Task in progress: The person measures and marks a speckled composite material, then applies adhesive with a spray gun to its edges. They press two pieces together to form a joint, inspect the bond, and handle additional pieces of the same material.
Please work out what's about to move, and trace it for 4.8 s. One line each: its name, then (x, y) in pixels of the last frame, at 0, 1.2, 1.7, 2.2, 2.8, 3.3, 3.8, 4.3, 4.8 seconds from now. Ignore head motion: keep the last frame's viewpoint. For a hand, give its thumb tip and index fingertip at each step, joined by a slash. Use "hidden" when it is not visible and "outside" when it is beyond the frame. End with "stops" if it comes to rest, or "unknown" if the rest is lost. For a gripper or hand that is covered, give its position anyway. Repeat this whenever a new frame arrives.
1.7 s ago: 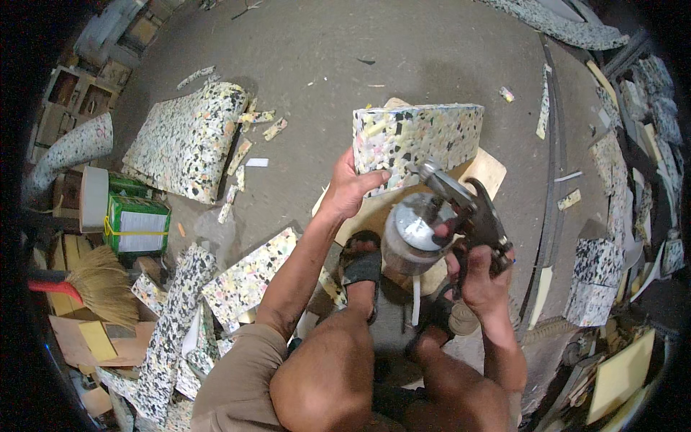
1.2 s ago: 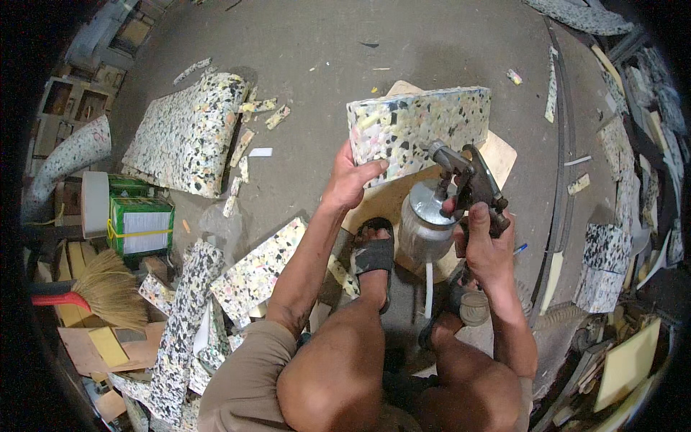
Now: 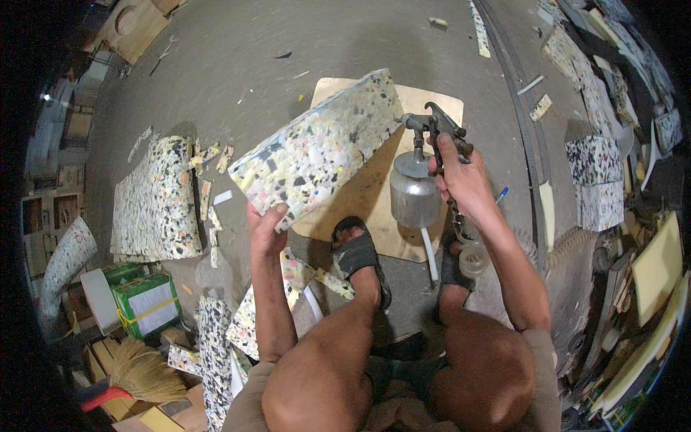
thick speckled foam block: (321, 149) (313, 135) (306, 135) (325, 115) (335, 115) (341, 124) (341, 130) (386, 158) (371, 153)
metal spray gun with canister: (426, 164) (451, 150) (440, 162) (424, 190) (437, 190) (440, 188) (443, 189) (470, 218) (475, 224)
left hand: (283, 206)/(268, 176) (258, 209)/(242, 179) (263, 202)/(248, 172) (293, 177)/(279, 151) (308, 168)/(301, 144) (316, 173)/(305, 148) (313, 184)/(305, 162) (346, 159)/(366, 168) (338, 146)/(348, 144)
right hand: (438, 136)/(430, 151) (452, 119)/(454, 143) (449, 135)/(453, 163) (436, 171)/(440, 194) (447, 184)/(446, 199) (454, 177)/(451, 195) (453, 175)/(451, 188) (487, 207)/(478, 218) (488, 223)/(482, 226)

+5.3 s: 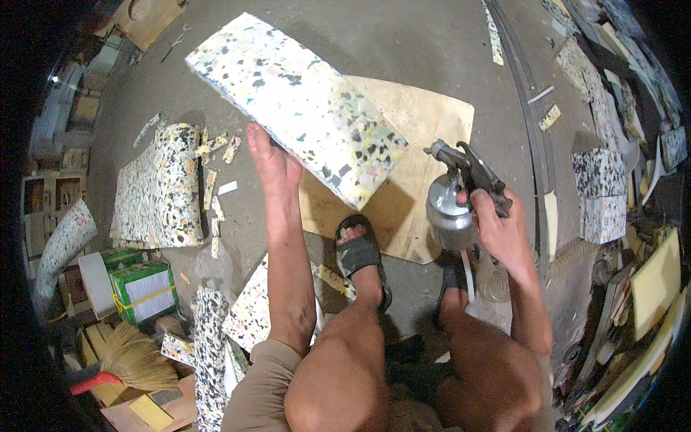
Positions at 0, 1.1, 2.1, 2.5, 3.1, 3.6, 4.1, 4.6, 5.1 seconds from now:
thick speckled foam block: (297, 106) (270, 91) (278, 92) (285, 91) (302, 105) (339, 100) (358, 106) (352, 93) (342, 85)
metal spray gun with canister: (460, 194) (439, 200) (456, 205) (448, 207) (460, 226) (461, 228) (487, 224) (504, 219) (491, 196)
left hand: (257, 120)/(265, 107) (232, 110)/(242, 90) (250, 115)/(255, 101) (273, 115)/(277, 114) (286, 125)/(289, 125) (318, 114)/(323, 114) (323, 101)/(328, 100) (339, 122)/(326, 101) (347, 119)/(337, 94)
right hand: (472, 194)/(468, 198) (455, 197)/(451, 204) (468, 200)/(468, 214) (471, 202)/(462, 213) (475, 234)/(471, 226) (474, 239)/(471, 215) (504, 241)/(499, 227) (521, 216)/(509, 224) (509, 177)/(498, 201)

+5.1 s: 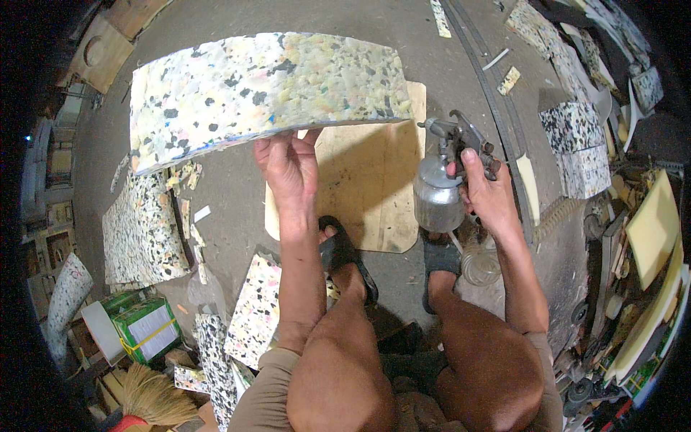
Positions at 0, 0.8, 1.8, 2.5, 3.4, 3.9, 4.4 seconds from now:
thick speckled foam block: (272, 95) (263, 105) (327, 157) stops
metal spray gun with canister: (447, 173) (550, 247) (554, 302) hidden hidden hidden (545, 286)
speckled foam slab with pink patches: (255, 310) (255, 310) (255, 310) (256, 319) (260, 317) (220, 305) (323, 192)
left hand: (284, 128)/(270, 105) (221, 130)/(225, 116) (238, 151)/(238, 149) (259, 286)/(244, 280) (261, 312)/(245, 300) (206, 309)/(195, 285) (300, 200)/(293, 188)
right hand: (462, 150)/(458, 176) (571, 251)/(567, 243) (490, 277)/(492, 274) (452, 215)/(459, 206) (618, 141)/(614, 126) (290, 256)/(294, 194) (390, 172)/(398, 148)

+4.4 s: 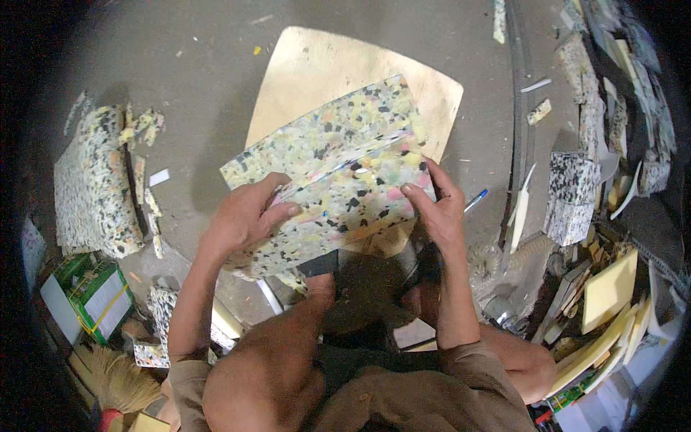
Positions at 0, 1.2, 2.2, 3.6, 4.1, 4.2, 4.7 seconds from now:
speckled foam slab with pink patches: (329, 207) (339, 146) (335, 150) (311, 159) (295, 161) stops
left hand: (295, 207)/(283, 182) (309, 147)/(307, 117) (313, 141)/(309, 120) (255, 163)/(238, 148) (256, 202)/(242, 200) (254, 205)/(240, 203) (250, 204)/(240, 198)
right hand: (406, 188)/(419, 160) (421, 138)/(435, 120) (420, 133)/(431, 120) (350, 160)/(355, 112) (293, 161)/(289, 123) (289, 162)/(286, 127) (293, 162)/(289, 130)

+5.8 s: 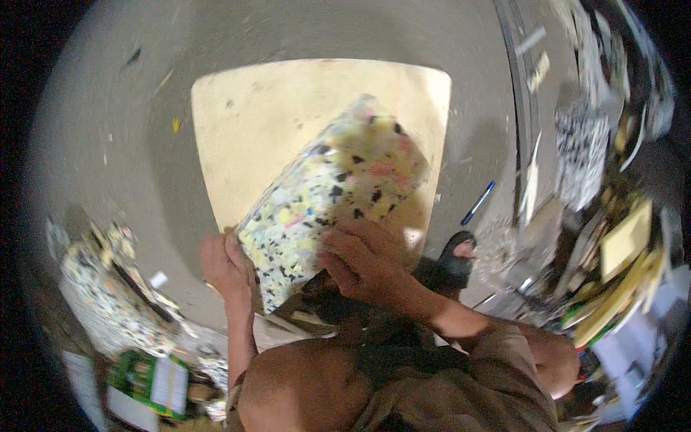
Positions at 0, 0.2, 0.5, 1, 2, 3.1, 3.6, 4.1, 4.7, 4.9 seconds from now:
thick speckled foam block: (315, 151) (315, 151) (315, 151) (315, 151) (315, 151) (315, 151) (290, 217) (313, 189) (340, 172) (326, 182)
speckled foam slab with pink patches: (327, 200) (329, 192) (342, 192) (343, 187) (348, 187) (319, 201) (279, 238) (276, 191) (323, 227) (309, 246)
left hand: (232, 237)/(229, 240) (235, 215)/(220, 198) (313, 119)/(294, 113) (317, 118)/(301, 121) (342, 124)/(315, 101) (347, 119)/(333, 111) (185, 274)/(180, 263) (228, 293)/(250, 264) (247, 254)/(266, 234) (216, 257)/(239, 238)
right hand: (322, 256)/(325, 238) (352, 240)/(365, 235) (365, 213)/(375, 214) (363, 195)/(372, 203) (382, 182)/(389, 205) (377, 122)/(385, 82) (301, 169)/(286, 116) (254, 160)/(281, 113) (344, 179)/(349, 165) (274, 193)/(278, 173)

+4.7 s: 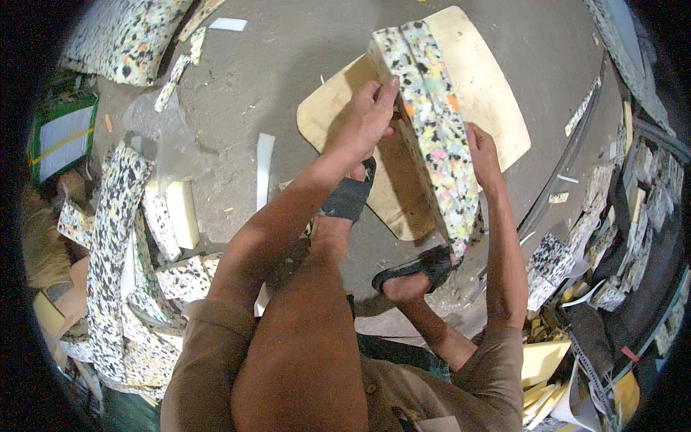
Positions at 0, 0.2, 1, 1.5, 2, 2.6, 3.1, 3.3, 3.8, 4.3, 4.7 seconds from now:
left hand: (392, 79)/(387, 94) (378, 52)/(377, 72) (369, 44)/(373, 63) (403, 59)/(384, 75) (389, 55)/(394, 66) (390, 50)/(393, 64) (382, 40)/(375, 43) (377, 40)/(372, 42) (383, 38)/(372, 40) (379, 46)/(366, 60) (408, 96)/(394, 112)
right hand: (461, 126)/(455, 128) (469, 79)/(452, 80) (436, 40)/(429, 62) (426, 33)/(423, 57) (424, 30)/(421, 57) (420, 34)/(417, 52) (417, 34)/(414, 49) (415, 33)/(416, 53) (420, 30)/(416, 43) (455, 56)/(436, 61) (447, 86)/(436, 85)

